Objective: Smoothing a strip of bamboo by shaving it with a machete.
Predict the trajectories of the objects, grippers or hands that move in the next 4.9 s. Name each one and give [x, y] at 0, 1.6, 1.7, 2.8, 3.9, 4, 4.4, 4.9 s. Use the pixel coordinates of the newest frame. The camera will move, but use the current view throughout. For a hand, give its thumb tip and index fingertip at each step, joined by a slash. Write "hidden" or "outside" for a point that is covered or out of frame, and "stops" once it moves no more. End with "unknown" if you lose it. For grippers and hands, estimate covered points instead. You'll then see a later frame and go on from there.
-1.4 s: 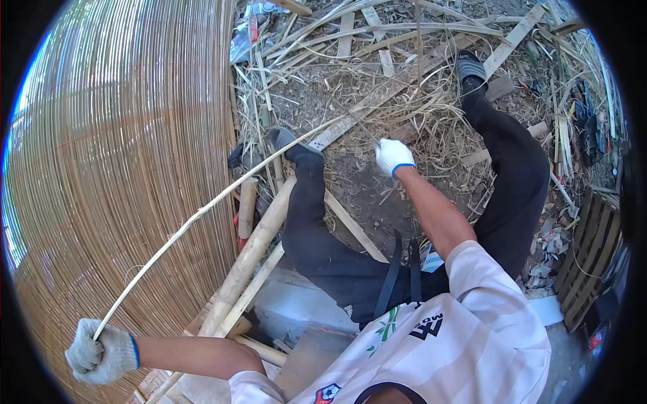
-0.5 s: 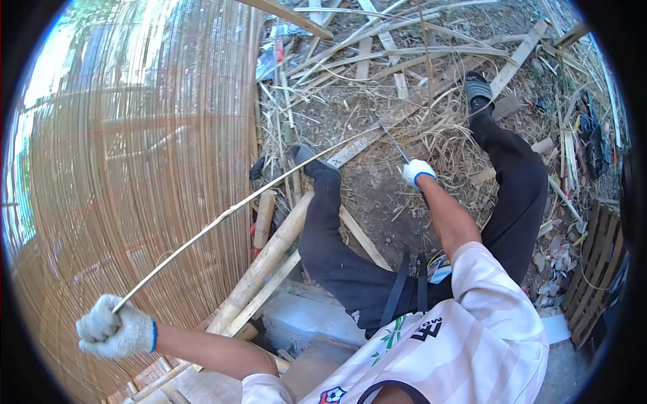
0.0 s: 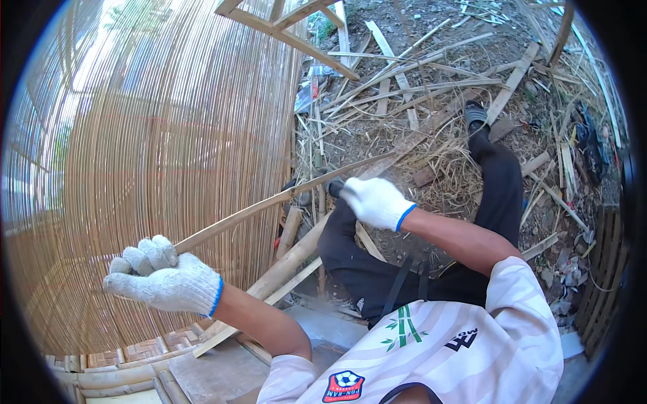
long thin bamboo strip: [258, 207] [363, 198] [365, 195] [377, 103] [330, 155] [328, 156] [323, 163] [345, 181]
machete with black handle: [339, 188] [446, 124] [447, 118] [405, 121] [356, 207] [363, 214] [372, 224] [368, 234]
left hand: [101, 278]/[140, 276] [259, 286]/[268, 277] [265, 281]/[275, 271] [375, 213]/[381, 212] [348, 233]/[354, 238] [349, 239]/[355, 244] [348, 249]/[353, 254] [357, 244]/[363, 251]
right hand: [349, 194]/[354, 190] [424, 145]/[425, 158] [426, 138]/[426, 151] [422, 139]/[424, 137] [373, 219]/[353, 184] [372, 225]/[351, 193] [367, 236]/[347, 204] [365, 246]/[341, 228]

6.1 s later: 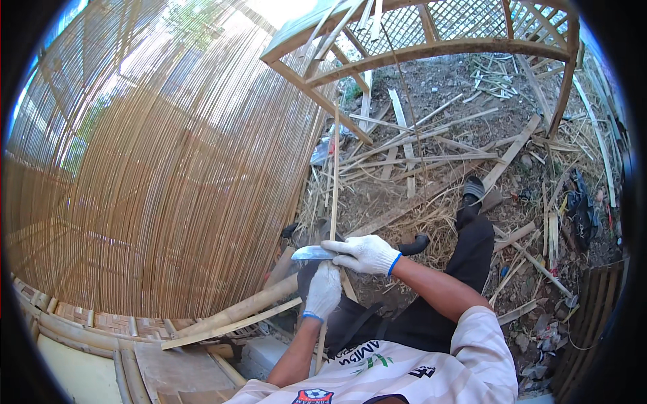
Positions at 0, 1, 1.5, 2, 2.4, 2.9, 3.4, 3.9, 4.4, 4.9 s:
long thin bamboo strip: [333, 230] [346, 257] [342, 245] [344, 247] [330, 234] [329, 234] [336, 233] [339, 227] [352, 226] [339, 241]
machete with black handle: [344, 251] [364, 211] [351, 233] [362, 209] [341, 250] [339, 255] [344, 250] [348, 242] [370, 203] [362, 223]
left hand: [337, 275]/[337, 266] [342, 297]/[339, 297] [341, 280]/[341, 279] [341, 281]/[343, 273] [336, 273]/[335, 262] [329, 263]/[334, 264] [335, 267]/[333, 255] [337, 271]/[337, 261] [343, 275]/[342, 261] [327, 288]/[326, 273]
right hand: [337, 262]/[325, 244] [364, 213]/[360, 196] [350, 242]/[342, 221] [358, 212]/[353, 193] [340, 257]/[329, 238] [338, 264]/[324, 247] [344, 259]/[331, 240] [347, 248]/[336, 230] [365, 208]/[360, 188] [365, 229]/[357, 211]

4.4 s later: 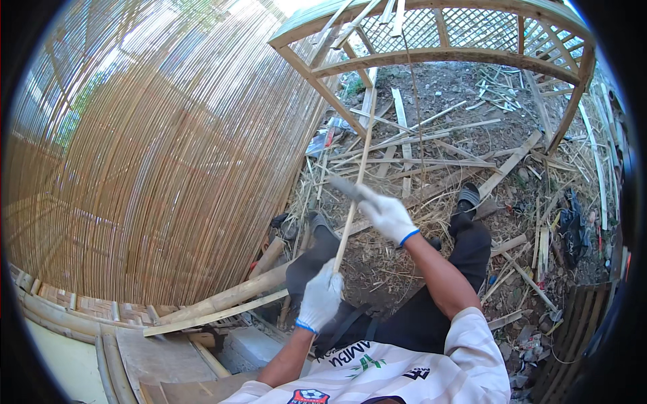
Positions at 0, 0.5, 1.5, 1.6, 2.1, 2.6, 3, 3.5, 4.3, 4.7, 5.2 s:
long thin bamboo strip: [348, 224] [333, 238] [337, 257] [334, 251] [314, 237] [224, 172] [280, 139] [144, 179] [300, 207] [324, 239] [330, 245]
machete with black handle: [368, 202] [357, 221] [387, 180] [412, 172] [389, 266] [381, 259] [389, 247] [392, 239] [364, 208] [354, 228] [358, 225]
left hand: [336, 273]/[336, 259] [319, 285]/[318, 270] [319, 298]/[320, 279] [312, 297]/[313, 281] [295, 300]/[298, 285] [266, 277]/[263, 265] [273, 240]/[274, 238] [219, 239]/[221, 235] [303, 255]/[308, 255] [326, 274]/[332, 274] [323, 285]/[324, 283]
right hand: [362, 207]/[358, 186] [360, 227]/[353, 209] [389, 191]/[393, 170] [402, 183]/[399, 173] [384, 255]/[378, 261] [373, 259]/[374, 261] [383, 247]/[382, 251] [384, 241]/[384, 246] [365, 219]/[373, 214] [363, 238]/[373, 236] [363, 231]/[380, 229]

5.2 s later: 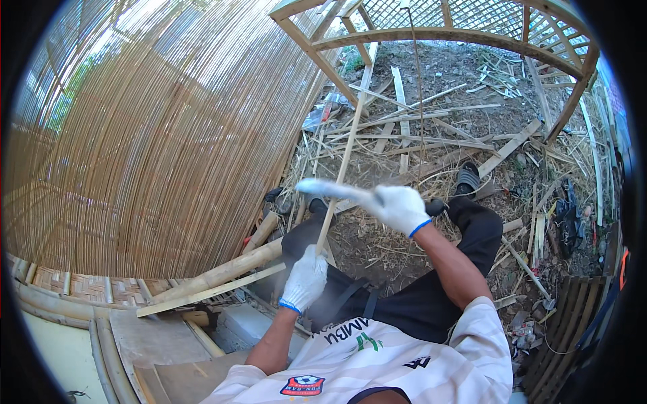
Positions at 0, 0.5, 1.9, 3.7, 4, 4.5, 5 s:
long thin bamboo strip: [330, 214] [334, 228] [323, 235] [345, 248] [369, 243] [336, 235] [359, 244]
machete with black handle: [359, 195] [376, 168] [459, 151] [406, 169] [458, 181] [360, 201] [432, 142]
left hand: [322, 256]/[323, 254] [319, 269]/[318, 265] [291, 285]/[293, 280] [336, 281]/[340, 285] [344, 285]/[348, 295] [328, 260]/[338, 269] [343, 278]/[351, 288]
right hand: [364, 201]/[381, 201] [379, 176]/[393, 181] [459, 156]/[447, 179] [417, 170]/[427, 179] [467, 171]/[445, 182] [371, 210]/[379, 209] [429, 136]/[436, 155]

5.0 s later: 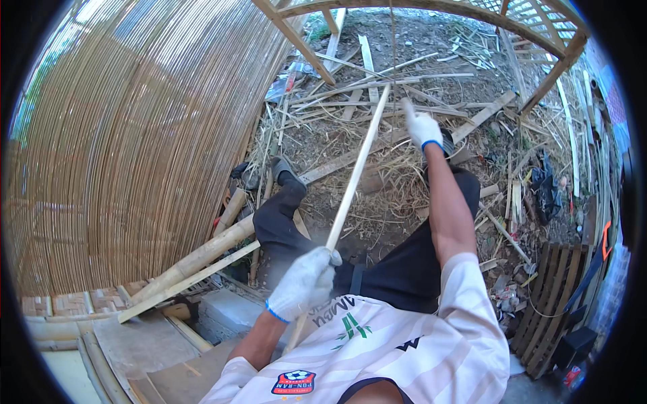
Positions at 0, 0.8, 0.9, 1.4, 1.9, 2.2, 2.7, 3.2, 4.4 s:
long thin bamboo strip: [341, 215] [317, 169] [318, 171] [318, 191] [321, 188] [307, 180] [330, 190] [326, 193] [314, 177]
machete with black handle: [407, 109] [344, 142] [349, 127] [376, 115] [400, 95] [343, 151] [389, 93] [392, 103] [345, 148]
left hand: [326, 253]/[336, 262] [308, 176]/[317, 188] [307, 180]/[314, 197] [307, 215]/[308, 235] [298, 229]/[298, 250] [298, 195]/[293, 218] [313, 220]/[308, 247] [306, 231]/[300, 258] [308, 211]/[309, 228]
right hand: [404, 102]/[411, 123] [351, 146]/[365, 147] [354, 131]/[367, 137] [376, 114]/[386, 129] [404, 97]/[405, 116] [354, 158]/[366, 159] [397, 103]/[400, 121] [393, 106]/[399, 123] [355, 152]/[372, 158]

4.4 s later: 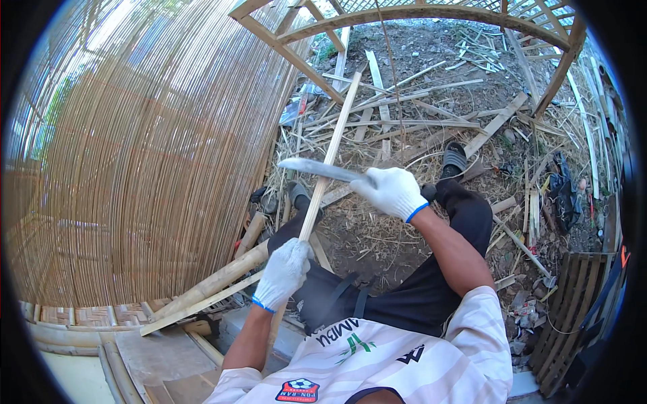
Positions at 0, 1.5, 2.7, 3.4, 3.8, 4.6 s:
long thin bamboo strip: [312, 210] [313, 230] [313, 214] [309, 223] [304, 222] [309, 215]
machete with black handle: [346, 176] [387, 128] [386, 115] [380, 125] [355, 153] [330, 206]
left hand: [307, 243]/[310, 259] [291, 278]/[289, 295] [308, 248]/[309, 260] [309, 263]/[308, 265] [303, 250]/[307, 262] [304, 242]/[309, 257]
right hand: [355, 180]/[375, 183] [388, 126]/[399, 143] [390, 127]/[399, 143] [384, 134]/[396, 150] [362, 163]/[378, 169] [344, 214]/[363, 203]

